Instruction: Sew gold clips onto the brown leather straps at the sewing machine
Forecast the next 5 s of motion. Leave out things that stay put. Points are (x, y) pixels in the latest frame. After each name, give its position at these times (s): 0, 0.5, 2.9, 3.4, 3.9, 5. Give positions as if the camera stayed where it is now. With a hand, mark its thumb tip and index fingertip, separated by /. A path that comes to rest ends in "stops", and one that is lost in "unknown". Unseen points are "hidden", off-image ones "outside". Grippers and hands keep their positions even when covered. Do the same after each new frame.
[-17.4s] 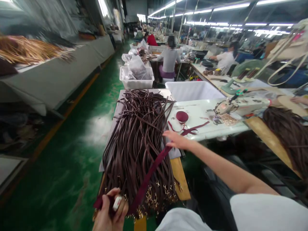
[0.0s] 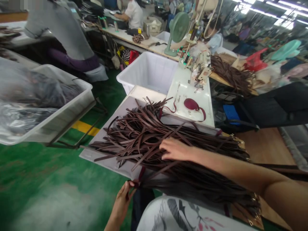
maroon fabric ribbon: (141, 175) (149, 182) (155, 182) stops
small bunch of brown leather straps: (166, 186) (166, 181) (189, 186) (184, 183) (186, 186) (187, 188)
left hand: (130, 183)/(131, 186) (136, 188)/(139, 189) (174, 180)/(168, 179) (153, 164)/(151, 166) (157, 172)/(156, 172) (204, 192)/(203, 192)
right hand: (163, 155)/(162, 145) (166, 182)/(163, 177) (216, 194)/(215, 190) (218, 194)/(215, 189) (218, 197)/(216, 193) (215, 205)/(212, 202)

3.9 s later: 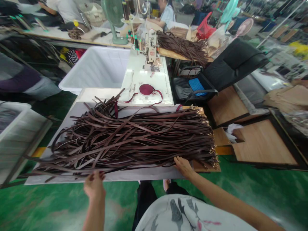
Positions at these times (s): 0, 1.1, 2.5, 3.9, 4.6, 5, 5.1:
small bunch of brown leather straps: (140, 167) (145, 168) (145, 172) (144, 175) stops
left hand: (101, 166)/(103, 167) (163, 165)/(163, 166) (164, 170)/(165, 169) (162, 176)/(166, 171) stops
right hand: (176, 165)/(174, 162) (171, 172)/(170, 171) (168, 170)/(168, 170) (171, 167)/(170, 165) (171, 163)/(169, 162) (170, 169)/(170, 169) (170, 170)/(170, 168)

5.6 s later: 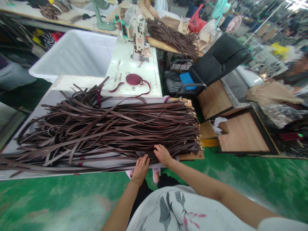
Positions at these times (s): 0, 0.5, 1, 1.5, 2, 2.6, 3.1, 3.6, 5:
right hand: (156, 152)/(155, 153) (156, 152)/(155, 153) (155, 153)/(154, 154) (155, 149)/(154, 149) (154, 153)/(153, 153) (154, 151)/(152, 150) (153, 148)/(150, 147) (152, 153)/(152, 154) (154, 147)/(151, 145)

